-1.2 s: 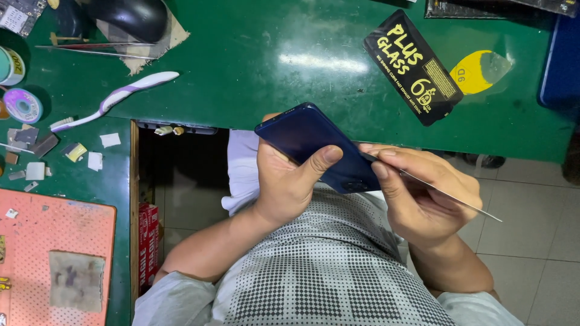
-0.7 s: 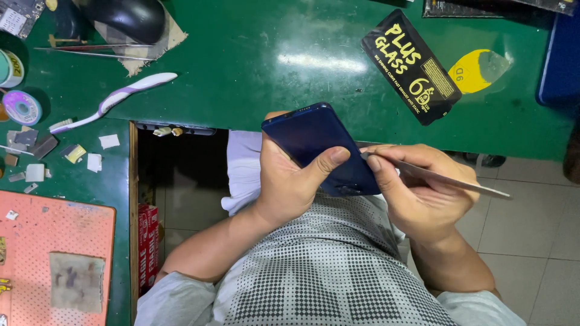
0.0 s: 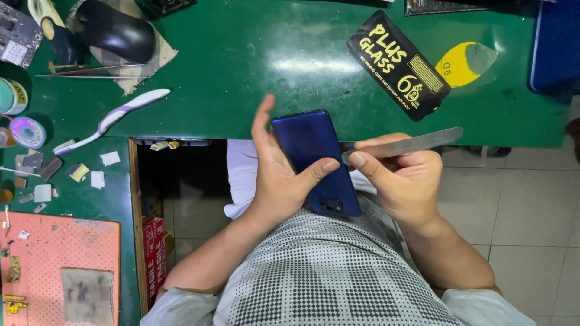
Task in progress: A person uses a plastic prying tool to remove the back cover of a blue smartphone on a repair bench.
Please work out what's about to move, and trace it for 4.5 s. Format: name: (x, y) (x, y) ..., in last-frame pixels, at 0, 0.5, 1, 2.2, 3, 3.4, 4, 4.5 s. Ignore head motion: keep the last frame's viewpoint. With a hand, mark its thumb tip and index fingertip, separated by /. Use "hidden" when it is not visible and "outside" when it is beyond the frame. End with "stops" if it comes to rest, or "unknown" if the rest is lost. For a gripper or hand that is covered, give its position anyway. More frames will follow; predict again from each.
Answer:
blue smartphone: (316, 163) (319, 187) (307, 164) (316, 116) (327, 116) (333, 108) (339, 116) (340, 123)
thin flat metal prying tool: (403, 146) (391, 166) (367, 111) (386, 51) (414, 70) (406, 53) (421, 64) (491, 66)
black plastic card with yellow lettering: (399, 66) (399, 66) (401, 70) (407, 128) (401, 142) (402, 128) (397, 133) (395, 143)
left hand: (335, 163)/(275, 106) (337, 186)/(301, 126) (315, 150)/(274, 104) (332, 103)/(275, 65) (352, 109)/(301, 65) (355, 98)/(314, 48) (364, 108)/(336, 54) (365, 115)/(339, 58)
right hand: (354, 160)/(360, 151) (351, 178)/(348, 166) (362, 159)/(394, 92) (410, 126)/(438, 107) (368, 118)/(381, 107) (372, 93)/(380, 88) (410, 84)/(401, 69) (471, 73)/(467, 61)

